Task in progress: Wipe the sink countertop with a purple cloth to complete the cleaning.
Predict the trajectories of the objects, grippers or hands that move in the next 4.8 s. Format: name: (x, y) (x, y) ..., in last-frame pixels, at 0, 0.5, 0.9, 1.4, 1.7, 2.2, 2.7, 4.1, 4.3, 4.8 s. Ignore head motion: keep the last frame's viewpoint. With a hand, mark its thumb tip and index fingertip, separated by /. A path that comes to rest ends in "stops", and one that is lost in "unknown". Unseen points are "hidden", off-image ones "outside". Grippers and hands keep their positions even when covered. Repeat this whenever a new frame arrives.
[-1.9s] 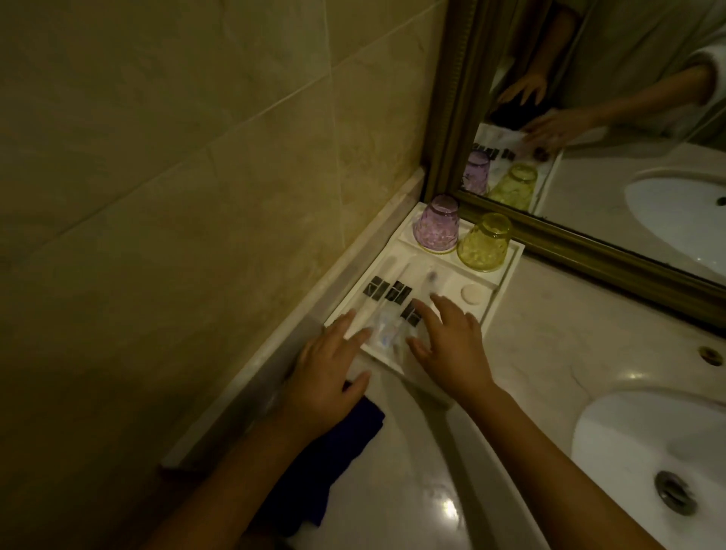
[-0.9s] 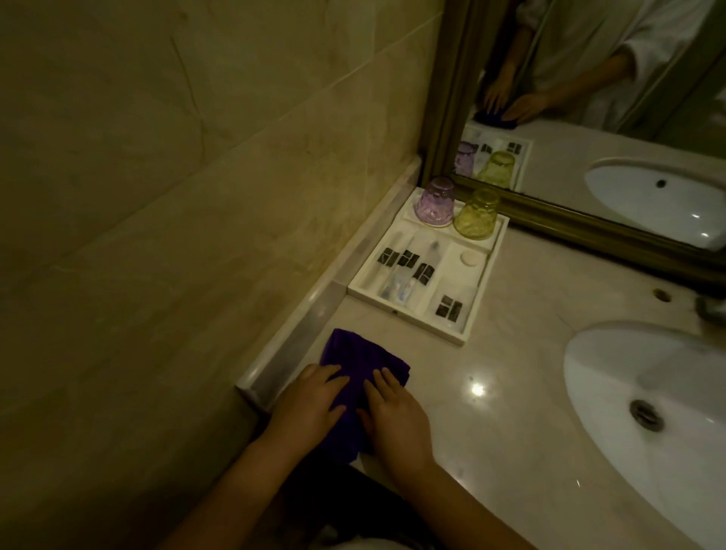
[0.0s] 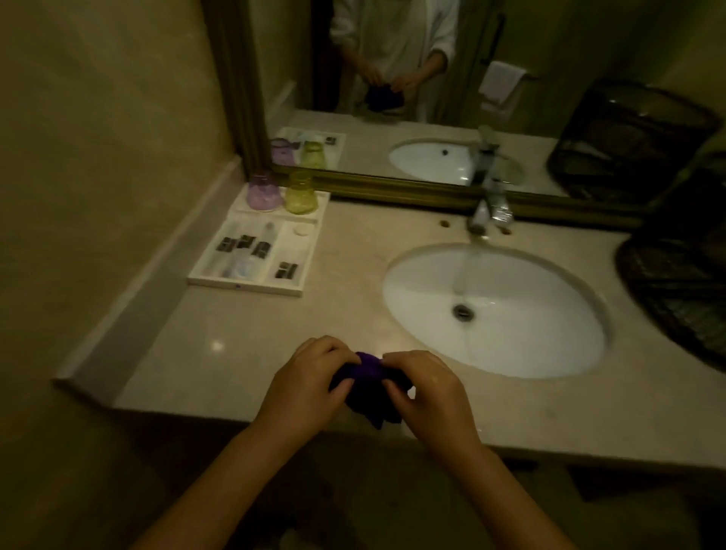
purple cloth: (370, 387) (637, 505) (643, 413) (620, 406) (616, 402) (613, 404) (611, 392) (412, 376) (408, 375) (439, 387)
left hand: (361, 376)/(371, 355) (598, 473)/(610, 456) (609, 391)/(619, 378) (597, 407)/(600, 386) (596, 401)/(597, 369) (367, 347)/(356, 314) (345, 356)/(338, 329) (335, 351)/(330, 321) (363, 331)/(344, 297) (478, 397)/(465, 359)
right hand: (394, 387)/(388, 368) (640, 495)/(633, 478) (652, 404)/(639, 388) (630, 394)/(619, 394) (603, 402)/(595, 368) (588, 388)/(592, 361) (578, 378)/(603, 364) (381, 358)/(404, 334) (430, 348)/(433, 321) (484, 383)/(483, 354)

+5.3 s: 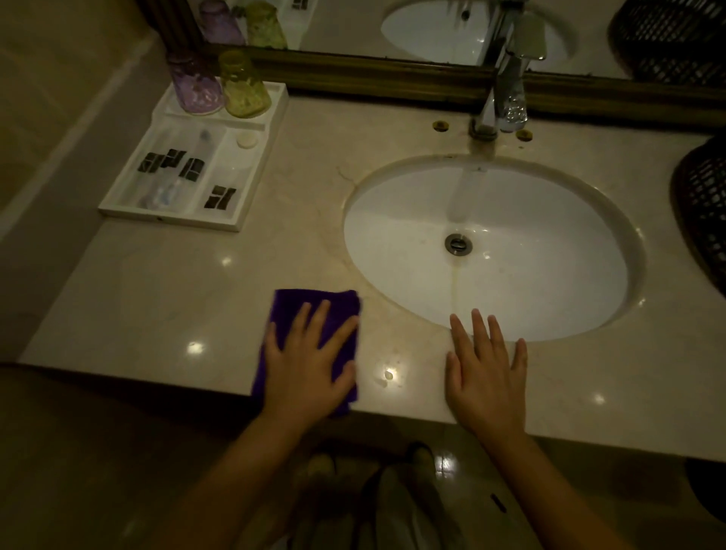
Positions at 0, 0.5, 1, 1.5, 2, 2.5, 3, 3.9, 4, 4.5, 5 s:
purple cloth: (311, 345) (203, 331) (146, 298) (116, 284) (115, 288) (142, 293) (305, 285) (232, 304) (200, 304) (119, 293) (97, 287)
left hand: (349, 365)/(348, 319) (247, 333)/(241, 293) (182, 306)/(189, 268) (155, 292)/(161, 255) (155, 293)/(159, 254) (188, 300)/(191, 261) (337, 302)/(347, 261) (261, 317)/(271, 277) (231, 315)/(243, 275) (149, 303)/(162, 265) (156, 294)/(154, 249)
right hand: (452, 352)/(458, 314) (451, 353)/(458, 313) (440, 356)/(456, 313) (438, 355)/(452, 313) (274, 314)/(292, 268) (256, 312)/(273, 265) (374, 338)/(421, 312) (379, 339)/(417, 312) (372, 337)/(410, 309) (204, 319)/(230, 272) (204, 316)/(229, 269)

